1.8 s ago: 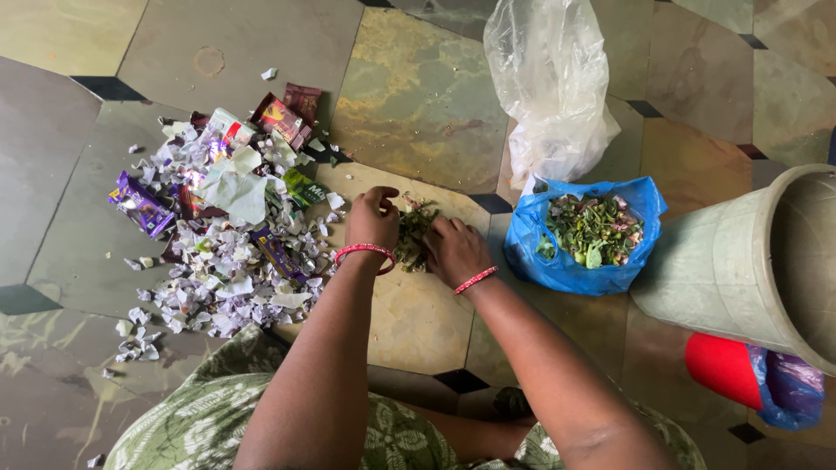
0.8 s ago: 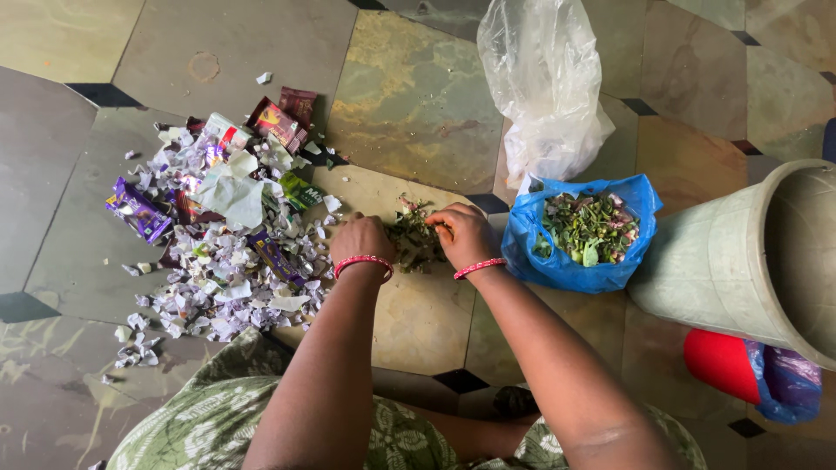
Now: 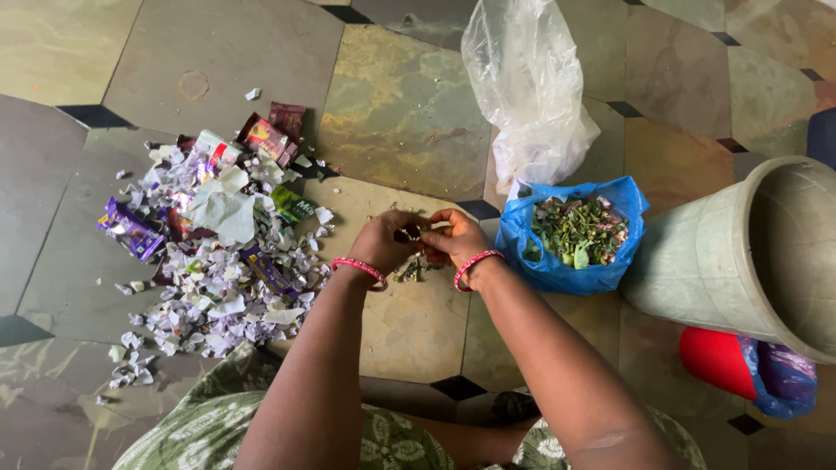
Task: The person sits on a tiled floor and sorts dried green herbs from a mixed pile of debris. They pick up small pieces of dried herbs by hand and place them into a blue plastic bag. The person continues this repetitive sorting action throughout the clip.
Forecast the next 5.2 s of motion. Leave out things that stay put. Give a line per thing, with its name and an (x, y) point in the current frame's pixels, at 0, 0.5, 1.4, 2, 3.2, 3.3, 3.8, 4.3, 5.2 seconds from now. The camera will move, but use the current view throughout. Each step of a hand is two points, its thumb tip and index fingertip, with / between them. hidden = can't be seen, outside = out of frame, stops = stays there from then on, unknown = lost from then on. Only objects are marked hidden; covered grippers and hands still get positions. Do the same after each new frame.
left hand: (423, 246)/(423, 226) (418, 234)/(416, 224) (375, 204)/(374, 194) (377, 231)/(380, 213) (389, 225)/(388, 212) (391, 225)/(391, 214) (422, 231)/(423, 215) (398, 221)/(394, 214) (409, 229)/(411, 203)
right hand: (427, 234)/(431, 222) (424, 227)/(420, 220) (501, 210)/(489, 205) (450, 240)/(432, 227) (419, 252)/(414, 238) (417, 249)/(416, 235) (432, 229)/(429, 227) (453, 242)/(438, 228) (439, 232)/(441, 231)

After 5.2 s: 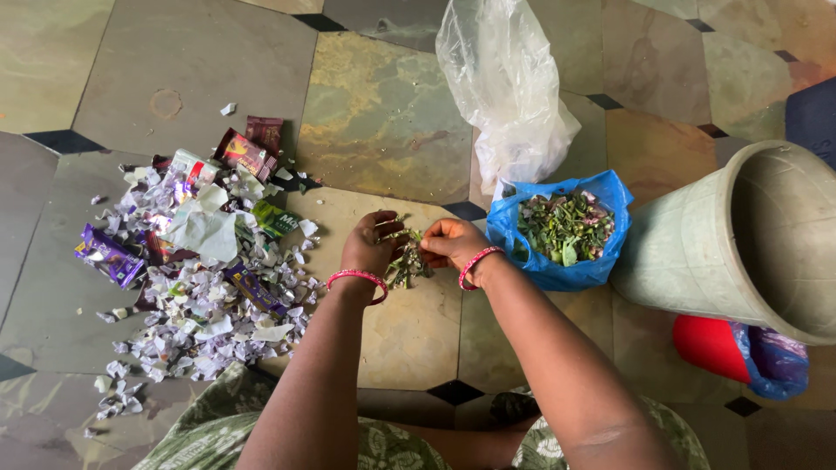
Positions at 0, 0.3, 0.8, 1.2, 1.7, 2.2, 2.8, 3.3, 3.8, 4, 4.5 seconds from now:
small clump of dried green herbs: (406, 256) (406, 258) (408, 255) (409, 259) (408, 258) (408, 258) (408, 258) (395, 249) (403, 237) stops
left hand: (395, 240)/(396, 214) (401, 240)/(404, 217) (402, 240)/(399, 218) (405, 238)/(401, 231) (395, 233)/(391, 225) (387, 226)/(384, 216) (378, 228)/(361, 218) (367, 225)/(356, 209) (379, 244)/(377, 223) (359, 239)/(359, 220) (373, 242)/(359, 232)
right hand: (426, 242)/(427, 240) (414, 242)/(416, 234) (416, 241)/(413, 224) (413, 237)/(406, 230) (420, 241)/(411, 228) (435, 223)/(434, 219) (513, 206)/(503, 180) (433, 270)/(419, 270) (417, 273)/(393, 273) (404, 285)/(380, 288) (421, 255)/(414, 250)

